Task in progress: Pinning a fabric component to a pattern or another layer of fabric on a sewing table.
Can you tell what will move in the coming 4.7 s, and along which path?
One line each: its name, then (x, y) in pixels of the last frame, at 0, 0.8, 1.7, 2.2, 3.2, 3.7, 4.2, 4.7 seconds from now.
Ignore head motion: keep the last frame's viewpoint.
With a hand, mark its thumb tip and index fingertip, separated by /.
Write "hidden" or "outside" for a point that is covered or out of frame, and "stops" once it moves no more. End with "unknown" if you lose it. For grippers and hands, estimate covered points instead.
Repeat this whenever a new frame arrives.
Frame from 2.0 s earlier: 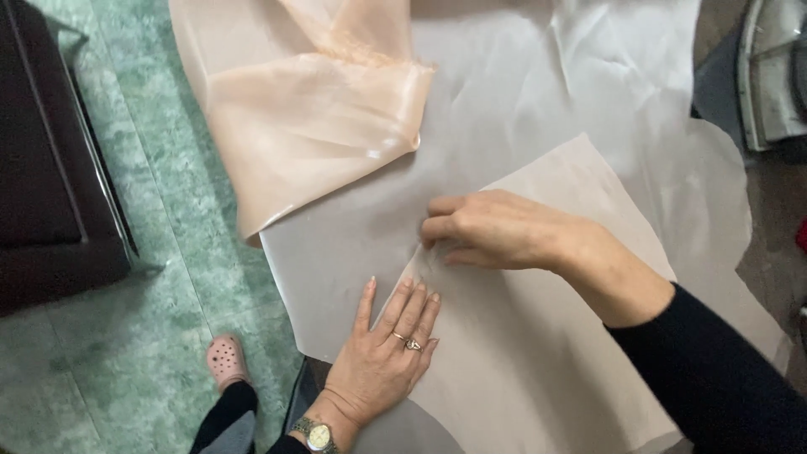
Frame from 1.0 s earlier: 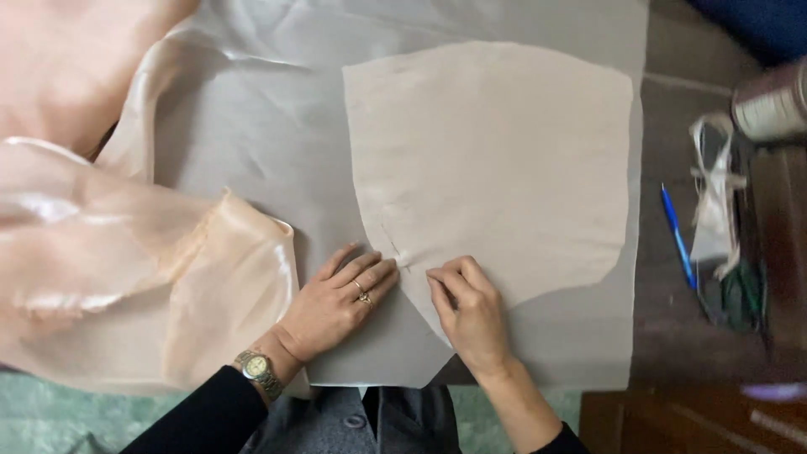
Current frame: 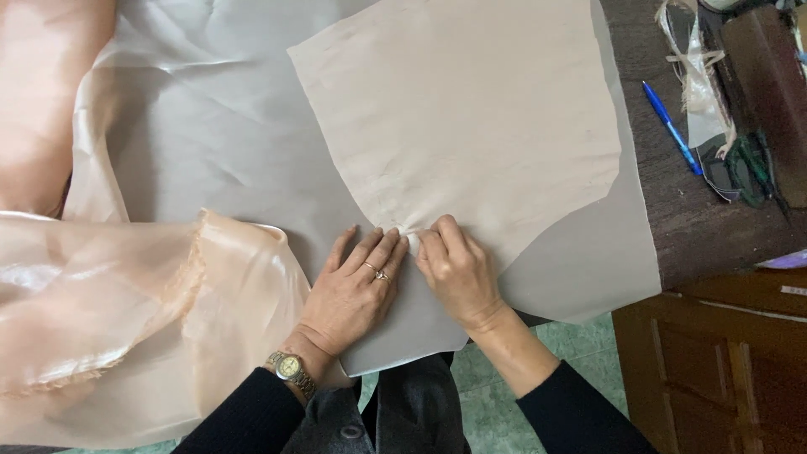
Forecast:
sewing needle with thread: (412, 232) (429, 249) hidden hidden (614, 231) (614, 232) (649, 240) (665, 240)
left hand: (391, 272)/(405, 244) (419, 242)/(418, 243) (331, 208)/(328, 187) (390, 229)/(387, 184) (391, 229)/(382, 180) (417, 251)/(400, 188) stops
right hand: (427, 239)/(425, 240) (440, 252)/(442, 237) (439, 227)/(438, 233) (470, 219)/(468, 217) (598, 233)/(594, 234) (609, 238)/(605, 236) (645, 246)/(641, 243) (664, 247)/(662, 250)

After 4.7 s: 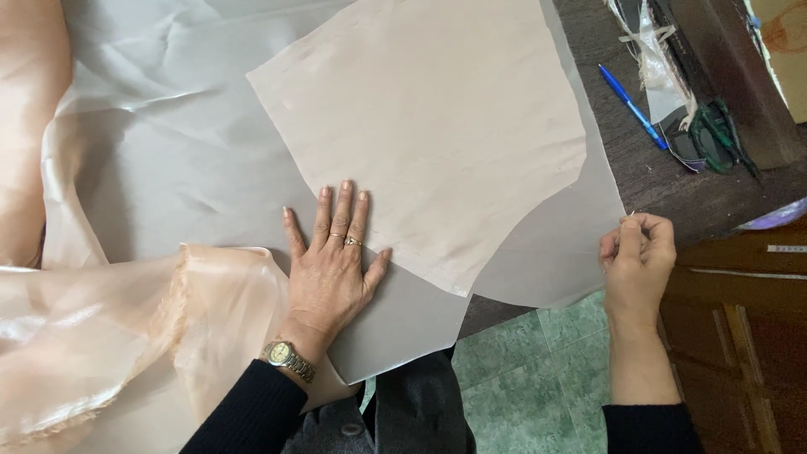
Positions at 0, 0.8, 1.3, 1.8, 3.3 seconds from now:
sewing needle with thread: (632, 214) (653, 208) (612, 187) hidden (387, 247)
left hand: (389, 251)/(365, 192) (388, 251)/(363, 192) (411, 267)/(396, 208) (334, 243)/(301, 201) (444, 271)/(417, 256)
right hand: (630, 221)/(628, 224) (651, 215)/(649, 217) (605, 193)/(611, 181) (421, 54)/(416, 55) (378, 221)/(387, 224)

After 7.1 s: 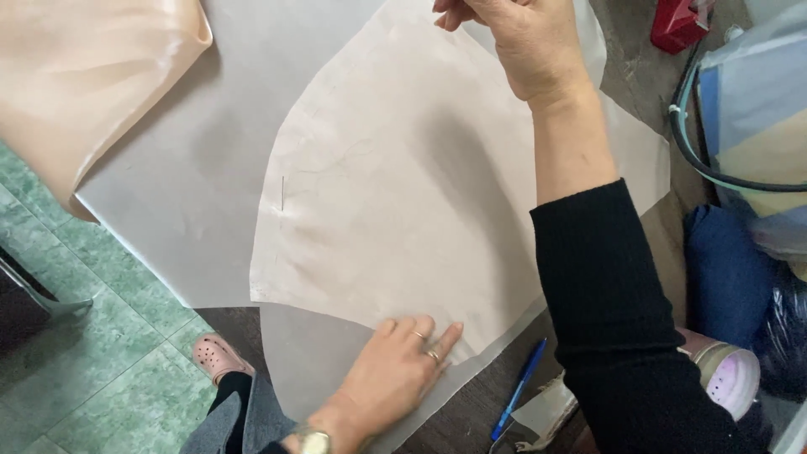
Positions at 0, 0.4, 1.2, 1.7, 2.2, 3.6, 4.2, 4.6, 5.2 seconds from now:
sewing needle with thread: (282, 193) (273, 193) (257, 194) (262, 200) (252, 204) (263, 196) (271, 195) (267, 201) (270, 202)
left hand: (439, 358)/(459, 320) (309, 271)/(317, 268) (260, 253)/(266, 238) (259, 251)/(266, 237) (263, 253)/(267, 238) (222, 206)/(246, 204) (224, 203)/(258, 204) (228, 203)/(266, 192) (230, 206)/(263, 194)
right hand: outside (338, 78)/(349, 91) (297, 168)/(302, 175) (303, 175)/(306, 186) (288, 180)/(293, 190) (300, 249)/(302, 246) (270, 235)/(277, 234) (269, 238)/(272, 238) (271, 224)/(274, 235)

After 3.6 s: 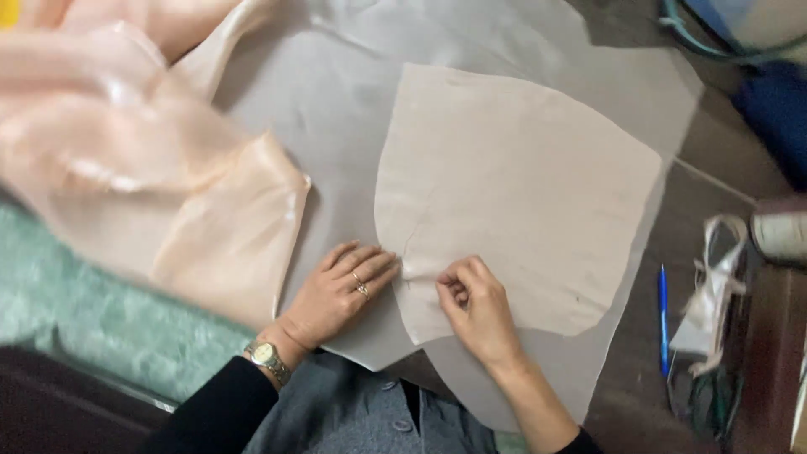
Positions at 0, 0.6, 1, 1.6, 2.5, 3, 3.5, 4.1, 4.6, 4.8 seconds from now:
sewing needle with thread: (403, 262) (408, 259) (405, 265) (404, 265) (410, 275) (416, 281) (422, 279) (561, 337) (610, 374) (624, 384)
left hand: (382, 283)/(395, 274) (378, 280)/(400, 270) (381, 280)/(403, 259) (383, 281)/(401, 262) (377, 282)/(402, 269) stops
right hand: (441, 288)/(442, 285) (416, 288)/(421, 285) (414, 291)/(418, 289) (409, 280)/(415, 287) (415, 287)/(417, 293) (424, 295)/(421, 293) (431, 291)/(434, 297) (550, 342)/(550, 342) (597, 374)/(596, 374) (611, 385)/(609, 383)

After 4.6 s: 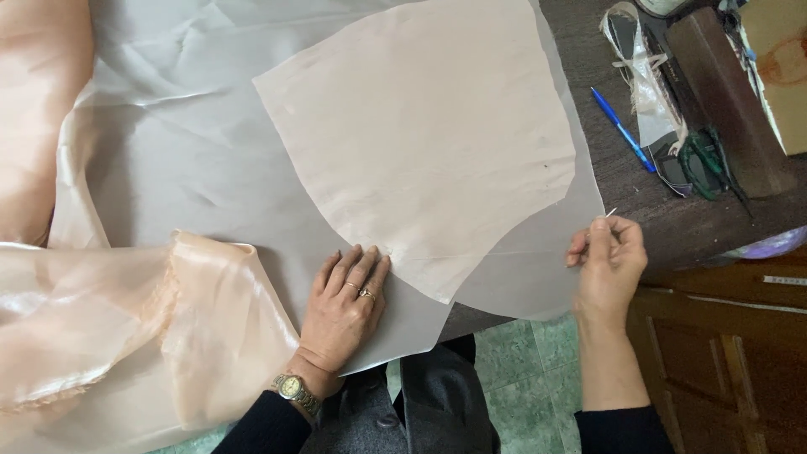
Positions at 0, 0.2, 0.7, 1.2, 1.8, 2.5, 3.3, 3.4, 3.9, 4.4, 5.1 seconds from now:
sewing needle with thread: (610, 213) (626, 212) (652, 215) (612, 203) (532, 225) (381, 197) (330, 225) (315, 236) (306, 237) (370, 207) (424, 181)
green-handled scissors: (694, 131) (694, 131) (694, 131) (694, 131) (694, 131) (673, 123) (588, 187) (564, 210) (510, 235) (574, 186) (697, 126)
left hand: (375, 287)/(390, 262) (375, 286)/(388, 262) (379, 281)/(386, 257) (428, 287)/(420, 231) (516, 231)/(516, 231) (409, 209)/(409, 204) (373, 229)/(369, 212) (360, 240)/(357, 220) (348, 237)/(346, 216) (346, 209)/(349, 196) (448, 194)/(446, 180)
right hand: (602, 220)/(600, 220) (618, 219)/(616, 220) (641, 221)/(638, 227) (594, 215)/(598, 216) (558, 199)/(548, 197) (692, 177)/(712, 133) (613, 220)/(610, 197) (584, 239)/(582, 202) (527, 259)/(535, 221) (604, 216)/(601, 191) (699, 166)/(723, 140)

